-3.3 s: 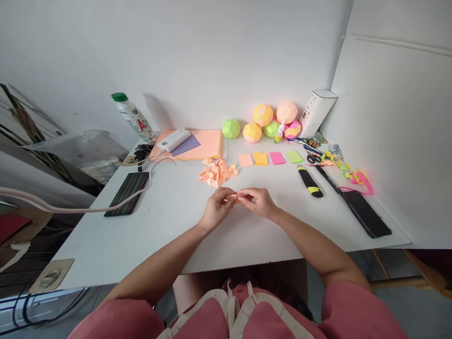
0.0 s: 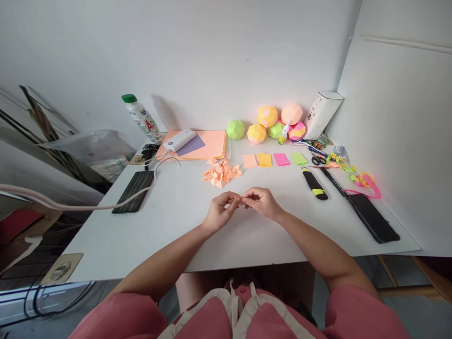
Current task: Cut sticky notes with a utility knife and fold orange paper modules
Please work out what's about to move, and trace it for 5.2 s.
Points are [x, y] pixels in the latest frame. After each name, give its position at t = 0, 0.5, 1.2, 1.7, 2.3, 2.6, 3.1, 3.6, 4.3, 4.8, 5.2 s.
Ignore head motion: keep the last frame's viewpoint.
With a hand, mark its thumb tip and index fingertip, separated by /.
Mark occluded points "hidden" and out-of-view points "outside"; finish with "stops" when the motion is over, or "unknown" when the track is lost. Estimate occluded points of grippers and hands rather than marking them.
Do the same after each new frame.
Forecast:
folded peach-orange paper module: [242, 198] [241, 198] [241, 200] [242, 191] [236, 191] [235, 191] [236, 194] [237, 198] [239, 200] stops
left hand: [240, 200]/[240, 201] [241, 201]/[239, 203] [241, 201]/[234, 207] [231, 190]/[231, 207] [238, 192]/[239, 201] [238, 192]/[237, 201] [237, 192]/[240, 201] [236, 192]/[239, 202] [239, 193]/[240, 206] [241, 195]/[241, 201] [244, 198]/[245, 201]
right hand: [242, 200]/[243, 202] [243, 201]/[244, 204] [243, 201]/[247, 204] [250, 194]/[248, 198] [244, 199]/[242, 195] [243, 200]/[241, 193] [243, 199]/[242, 198] [243, 204]/[241, 205] [242, 204]/[235, 205] [245, 202]/[238, 207] [245, 201]/[242, 206]

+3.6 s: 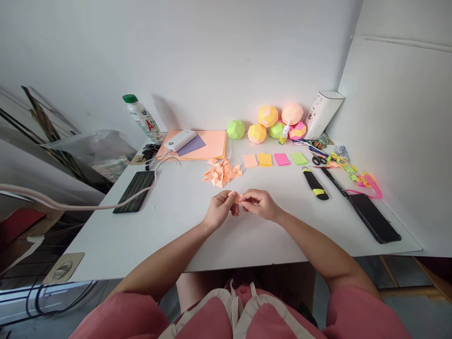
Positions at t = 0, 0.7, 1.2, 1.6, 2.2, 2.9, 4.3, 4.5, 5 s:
left hand: [237, 192]/[239, 202] [240, 193]/[240, 206] [242, 195]/[241, 201] [244, 198]/[246, 201] [244, 204]/[246, 198] [244, 200]/[242, 205] [245, 200]/[238, 206] [247, 203]/[240, 209] [245, 199]/[234, 208]
right hand: [243, 204]/[242, 205] [243, 204]/[235, 205] [246, 202]/[238, 207] [245, 201]/[243, 206] [243, 201]/[246, 200] [244, 204]/[247, 206] [244, 206]/[246, 205] [246, 208]/[249, 207] [250, 204]/[252, 204]

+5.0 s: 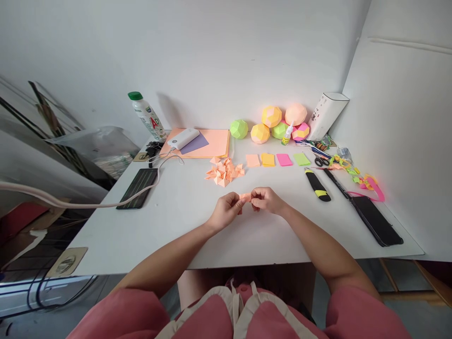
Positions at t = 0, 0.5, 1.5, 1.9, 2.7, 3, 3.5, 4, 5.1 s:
left hand: [248, 199]/[237, 207] [245, 197]/[240, 205] [244, 197]/[247, 193] [247, 201]/[250, 197] [244, 204]/[246, 189] [246, 207]/[248, 191] [246, 205]/[247, 190] [243, 207]/[248, 192] [243, 194]/[240, 201]
right hand: [252, 203]/[254, 204] [250, 198]/[253, 197] [247, 200]/[245, 202] [247, 199]/[247, 200] [246, 205]/[247, 203] [249, 206]/[251, 206] [246, 207]/[249, 205] [250, 206]/[249, 205] [247, 199]/[252, 198]

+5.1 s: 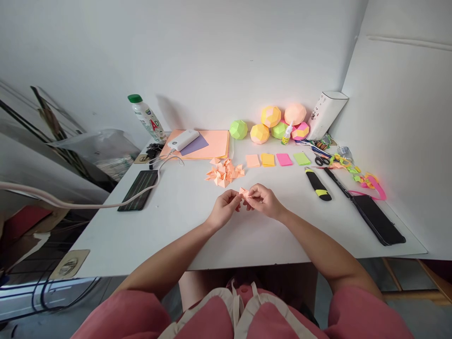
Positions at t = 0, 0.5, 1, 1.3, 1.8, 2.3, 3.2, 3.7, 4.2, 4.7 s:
left hand: [243, 194]/[240, 202] [242, 193]/[241, 201] [246, 197]/[245, 202] [245, 196]/[241, 205] [244, 197]/[243, 205] [244, 198]/[243, 205] [245, 208]/[240, 212] [245, 207]/[240, 212] [243, 203]/[242, 208] [242, 202]/[243, 207]
right hand: [247, 200]/[252, 198] [247, 207]/[245, 204] [246, 201]/[245, 204] [247, 199]/[245, 200] [246, 198]/[247, 200] [250, 194]/[251, 191] [251, 207]/[257, 207] [254, 207]/[258, 206] [255, 204]/[260, 202] [253, 196]/[246, 194]

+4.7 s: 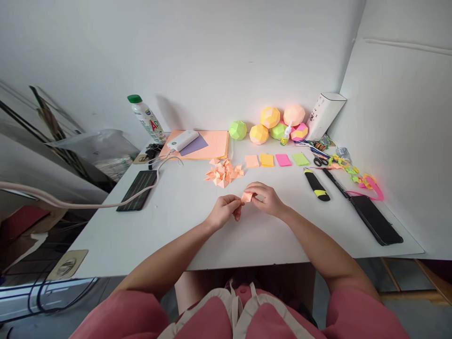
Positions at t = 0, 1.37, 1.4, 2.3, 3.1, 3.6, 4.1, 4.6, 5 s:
folded peach-orange paper module: [246, 197] [235, 187] [235, 187] [231, 187] stops
stack of peach-orange sticky notes: [251, 161] [251, 161] [251, 161] [252, 160] [278, 178] [282, 177] [287, 174] stops
left hand: [241, 202]/[241, 207] [247, 209]/[233, 189] [247, 209]/[234, 189] unknown
right hand: [252, 197]/[244, 194] [241, 187]/[239, 190] [240, 187]/[238, 190] [250, 164]/[247, 163] [281, 180]/[280, 172] [282, 182]/[277, 175] [289, 180]/[287, 174] [295, 179]/[290, 181] [294, 170]/[291, 169]

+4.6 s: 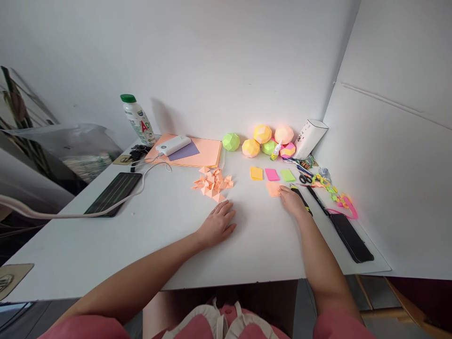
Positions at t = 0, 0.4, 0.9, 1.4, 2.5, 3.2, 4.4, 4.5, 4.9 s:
single peach-orange paper square: hidden [274, 187] [230, 208] [230, 210] [236, 209] [235, 212] stops
left hand: [233, 225]/[236, 215] [236, 220]/[239, 213] [231, 205]/[227, 216] [232, 207]/[225, 218] [235, 215]/[231, 218] stops
right hand: [282, 194]/[276, 196] [281, 186]/[278, 184] [236, 212]/[240, 222] [242, 219]/[239, 211] [240, 213]/[247, 218] [240, 211]/[240, 213] stops

